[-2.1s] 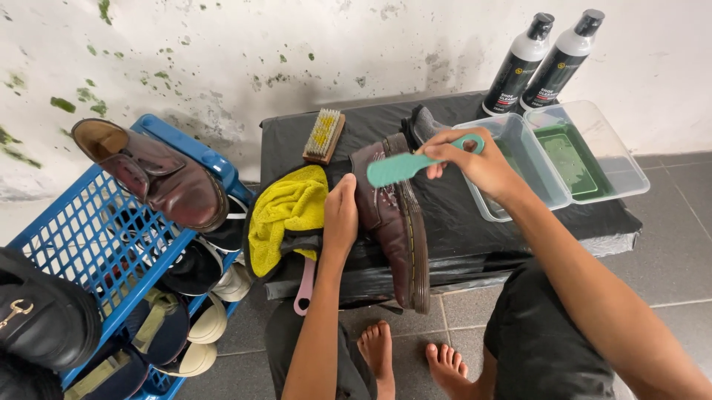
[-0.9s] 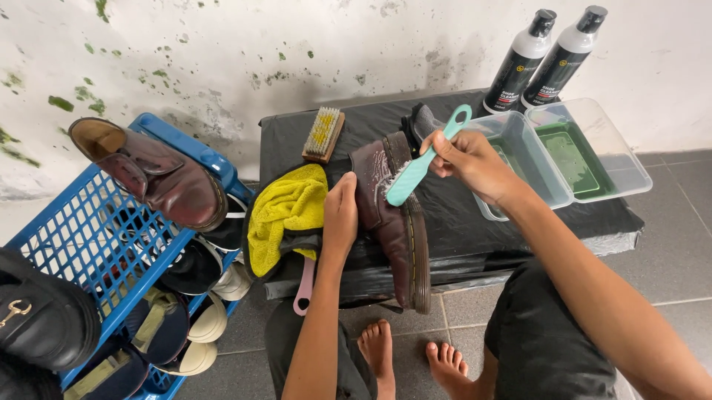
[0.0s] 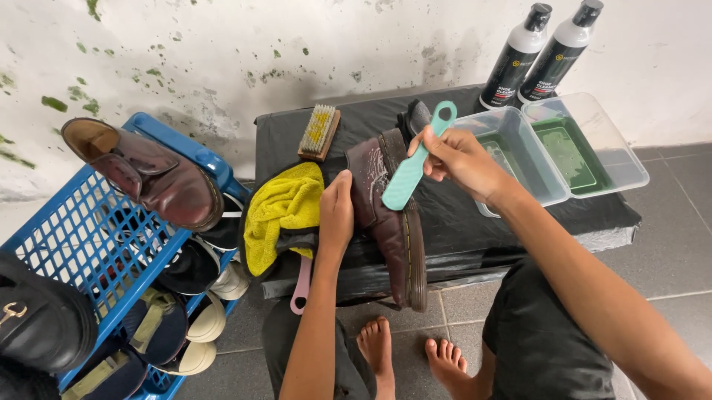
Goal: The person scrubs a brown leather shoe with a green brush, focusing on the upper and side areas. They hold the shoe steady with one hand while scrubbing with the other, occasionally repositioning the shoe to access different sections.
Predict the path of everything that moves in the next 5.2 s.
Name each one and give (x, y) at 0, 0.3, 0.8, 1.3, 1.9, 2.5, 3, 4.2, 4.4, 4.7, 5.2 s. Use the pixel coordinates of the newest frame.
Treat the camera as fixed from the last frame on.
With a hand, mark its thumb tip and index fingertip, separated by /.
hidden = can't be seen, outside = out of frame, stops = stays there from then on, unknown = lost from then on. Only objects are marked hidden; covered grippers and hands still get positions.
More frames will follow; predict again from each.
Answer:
green scrub brush: (418, 160) (421, 143) (420, 157) (427, 150) (419, 158) (419, 152) (414, 158) (419, 159) (410, 170) (416, 167) (420, 147)
right hand: (425, 124)/(413, 154) (428, 116)/(415, 143) (431, 122)/(409, 152) (438, 141)/(419, 144) (426, 172)/(408, 147) (434, 167)/(415, 150) (429, 176)/(408, 160) (432, 170)/(411, 155) (428, 181)/(408, 169) (431, 172)/(410, 160) (431, 162)/(412, 147)

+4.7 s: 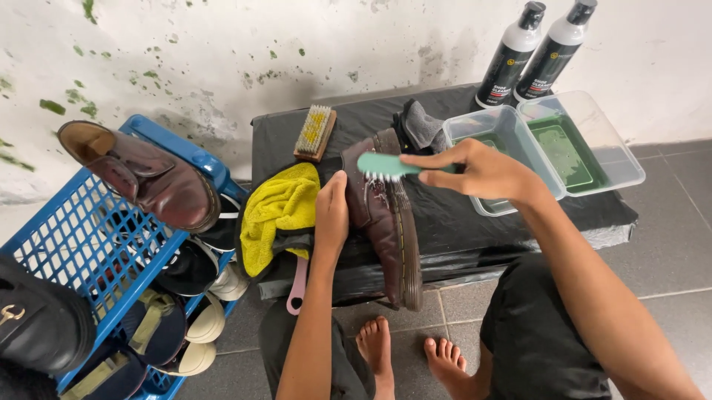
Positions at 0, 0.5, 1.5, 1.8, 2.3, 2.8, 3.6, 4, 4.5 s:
green scrub brush: (412, 167) (416, 147) (418, 138) (408, 134) (409, 146) (410, 158) (418, 141) (404, 155) (412, 138)
right hand: (427, 172)/(406, 160) (426, 162)/(408, 147) (432, 123)/(414, 133) (424, 120)/(399, 128) (425, 128)/(401, 138) (421, 138)/(402, 154) (430, 136)/(411, 143) (417, 142)/(398, 151) (421, 129)/(403, 136)

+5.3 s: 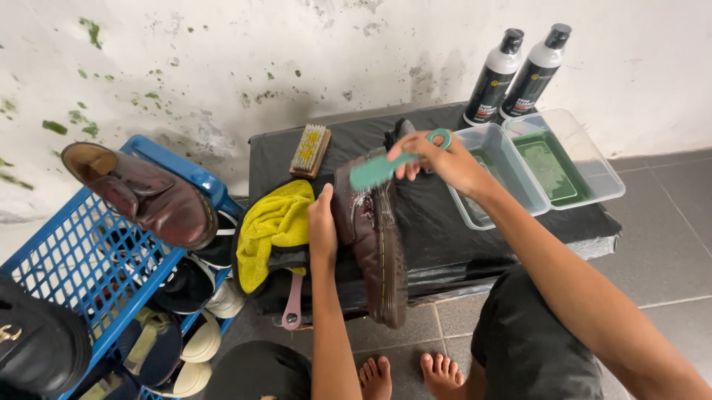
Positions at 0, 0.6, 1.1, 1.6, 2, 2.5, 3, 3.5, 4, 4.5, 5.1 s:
left hand: (329, 189)/(337, 187) (335, 190)/(339, 179) (332, 193)/(339, 182) (333, 194)/(337, 182) (331, 194)/(336, 182) (333, 195)/(340, 183) (327, 190)/(339, 212) (333, 193)/(337, 182) stops
right hand: (406, 146)/(391, 158) (409, 144)/(395, 159) (411, 146)/(394, 157) (403, 148)/(386, 155) (399, 155)/(385, 166) (396, 151)/(379, 158) (396, 155)/(386, 144) (397, 152)/(383, 146) (397, 157)/(381, 154) (404, 160)/(388, 159) (399, 160)/(383, 153)

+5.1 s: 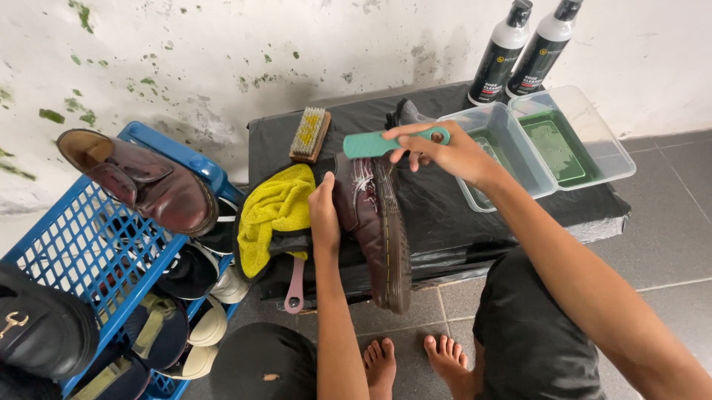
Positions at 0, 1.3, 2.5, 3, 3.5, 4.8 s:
green scrub brush: (394, 141) (398, 153) (396, 166) (401, 148) (397, 153) (406, 156)
right hand: (402, 142)/(386, 135) (407, 150)/(389, 147) (421, 182)/(392, 163) (405, 151)/(392, 138) (398, 156)/(394, 147) (411, 162)/(405, 154)

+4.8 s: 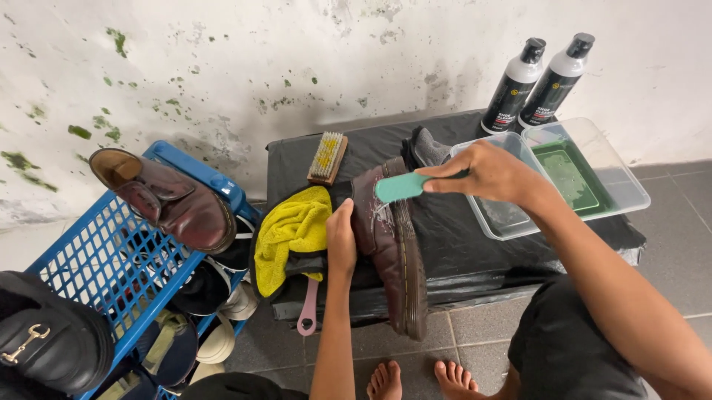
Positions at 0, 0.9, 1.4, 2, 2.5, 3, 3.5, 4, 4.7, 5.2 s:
green scrub brush: (424, 181) (421, 171) (422, 163) (424, 173) (435, 171) (431, 201) (452, 133) (454, 138) (417, 132) (370, 170)
brown leather shoe: (392, 247) (389, 250) (390, 250) (389, 252) (390, 250) (389, 245) (399, 241) (392, 222) (382, 216) (384, 231)
left hand: (346, 205)/(352, 194) (350, 205)/(356, 194) (351, 202)/(357, 192) (349, 206)/(355, 192) (350, 204)/(354, 194) (349, 203)/(352, 193) (342, 189)/(364, 202) (387, 140)/(380, 156) (349, 196)/(341, 177) (344, 200)/(343, 183)
right hand: (429, 187)/(423, 179) (421, 176)/(420, 170) (421, 166)/(421, 160) (426, 182)/(421, 173) (437, 179)/(433, 170) (436, 202)/(429, 195) (455, 141)/(455, 122) (459, 143)/(457, 130) (442, 156)/(408, 138) (364, 192)/(360, 170)

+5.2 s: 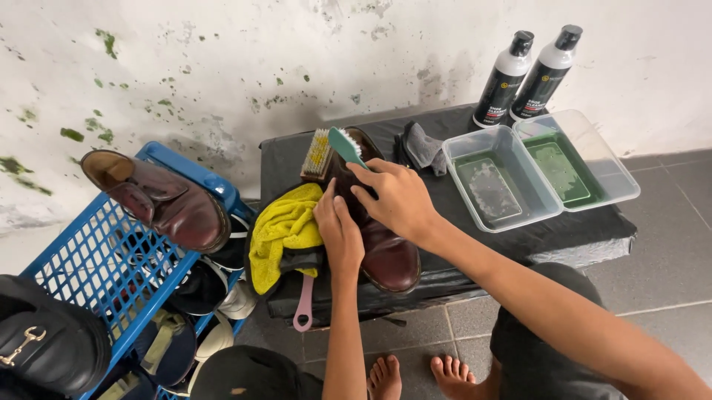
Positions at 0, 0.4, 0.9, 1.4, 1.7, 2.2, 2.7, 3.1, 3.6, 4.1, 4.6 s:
green scrub brush: (362, 166) (364, 164) (370, 154) (416, 140) (411, 144) (416, 139) (414, 146) (423, 144) (401, 150) (426, 153) (520, 159)
brown leather shoe: (377, 226) (376, 227) (380, 219) (386, 207) (389, 209) (386, 205) (381, 206) (387, 204) (394, 214) (394, 215) (401, 212)
left hand: (336, 196)/(336, 180) (338, 198)/(334, 181) (329, 200)/(336, 183) (329, 201)/(343, 221) (367, 203)/(378, 218) (366, 186)/(340, 170) (376, 190)/(339, 171) (398, 211)/(348, 157) (411, 212)/(363, 173) (412, 207)/(364, 174) (411, 215)/(370, 176)
right hand: (356, 187)/(352, 166) (357, 184)/(352, 166) (367, 181)/(359, 151) (397, 170)/(405, 136) (395, 171)/(401, 140) (403, 163)/(410, 131) (400, 164)/(407, 139) (409, 163)/(412, 137) (402, 172)/(391, 150) (423, 168)/(418, 133) (522, 166)/(515, 148)

